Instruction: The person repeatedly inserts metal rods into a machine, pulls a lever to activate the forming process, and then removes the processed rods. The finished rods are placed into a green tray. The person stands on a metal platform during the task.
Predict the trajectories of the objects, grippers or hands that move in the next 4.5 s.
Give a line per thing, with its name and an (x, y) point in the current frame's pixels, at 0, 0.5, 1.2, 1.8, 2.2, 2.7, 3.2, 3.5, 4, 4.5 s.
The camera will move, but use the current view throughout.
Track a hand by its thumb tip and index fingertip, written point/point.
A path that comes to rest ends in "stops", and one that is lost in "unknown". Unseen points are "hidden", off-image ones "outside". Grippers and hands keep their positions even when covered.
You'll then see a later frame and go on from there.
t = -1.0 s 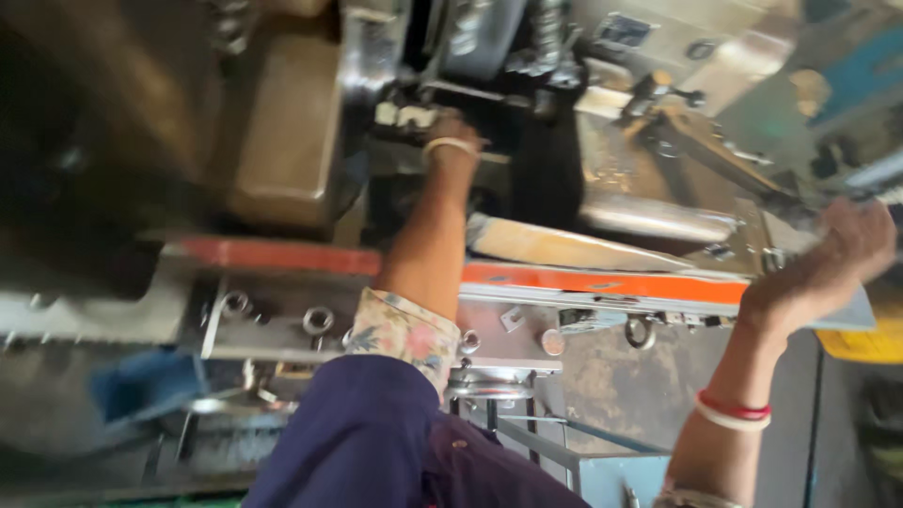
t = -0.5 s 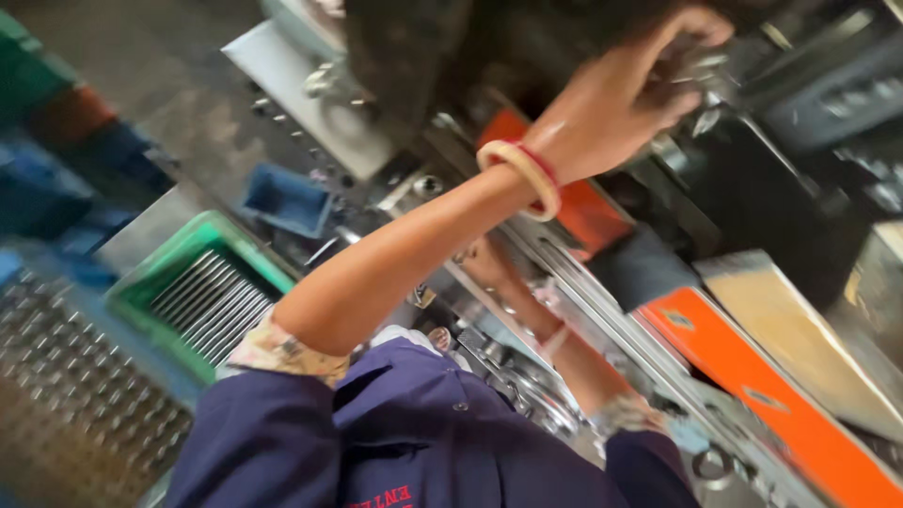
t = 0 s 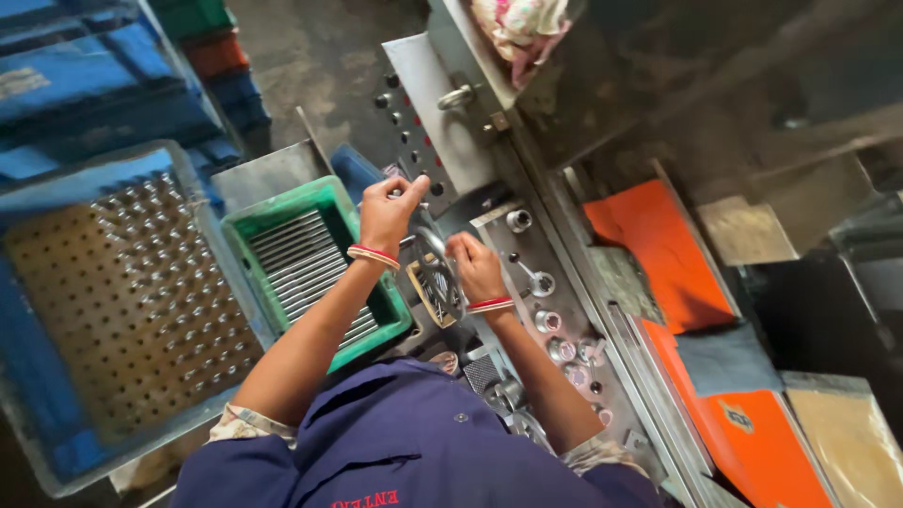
steel rod: (427, 233) (381, 219) (275, 257) (143, 301) (195, 308) hidden hidden hidden hidden hidden
steel rod: hidden hidden hidden hidden hidden (324, 249) (405, 291) (416, 297) (412, 313) (418, 327)
small metal clamp ring: (449, 251) (393, 221) (305, 250) (316, 254) (324, 256) (336, 260) (410, 263) (390, 274) (389, 292) (393, 308)
left hand: (424, 179)/(415, 199) (379, 192)/(375, 211) (203, 208)/(227, 231) (126, 298)/(144, 301) (182, 291)/(196, 294) (339, 233)/(354, 239) (400, 249)/(415, 257) (416, 273)/(405, 262) (422, 292)/(416, 312) (429, 313)/(409, 330)
right hand: (452, 241)/(451, 249) (400, 216)/(396, 242) (316, 263)/(310, 254) (254, 345)/(249, 344) (245, 354)/(250, 352) (328, 293)/(334, 280) (405, 327)/(420, 318) (427, 328)/(430, 333) (432, 344)/(431, 330) (408, 365)/(440, 389)

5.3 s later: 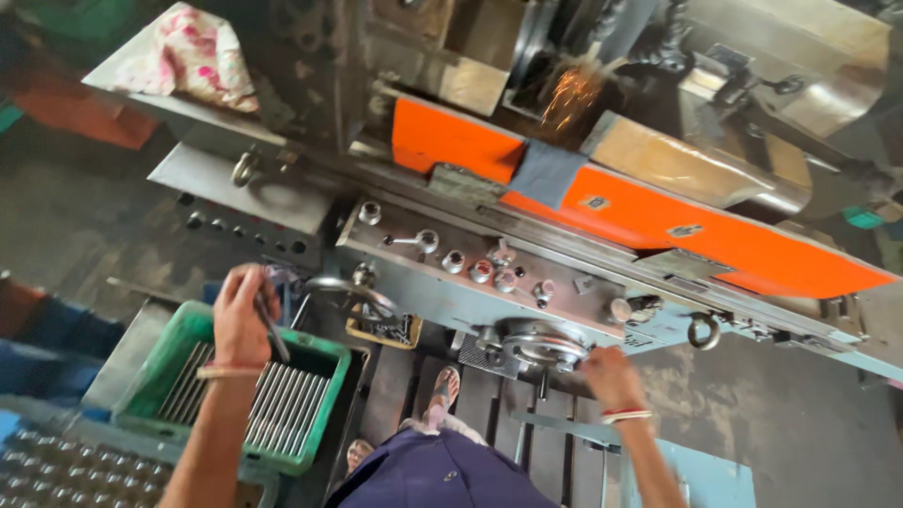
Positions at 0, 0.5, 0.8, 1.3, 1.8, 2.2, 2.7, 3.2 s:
steel rod: (269, 327) (515, 91) (555, 141) (554, 168) (555, 170) (555, 171) (556, 176) (568, 156)
small metal clamp ring: (434, 157) (527, 32) hidden hidden hidden hidden hidden hidden
long dark metal lever: (804, 141) (812, 152) (808, 170) (799, 177) stops
left hand: (254, 273)/(257, 274) (534, 16)/(532, 26) (570, 84)/(570, 84) (574, 144)/(571, 147) (577, 146)/(574, 147) (578, 152)/(573, 153) (574, 160)/(573, 160) (596, 99)/(594, 95)
right hand: (587, 362)/(592, 360) (866, 230)/(883, 230) (896, 199)/(898, 231) (891, 203)/(888, 249) stops

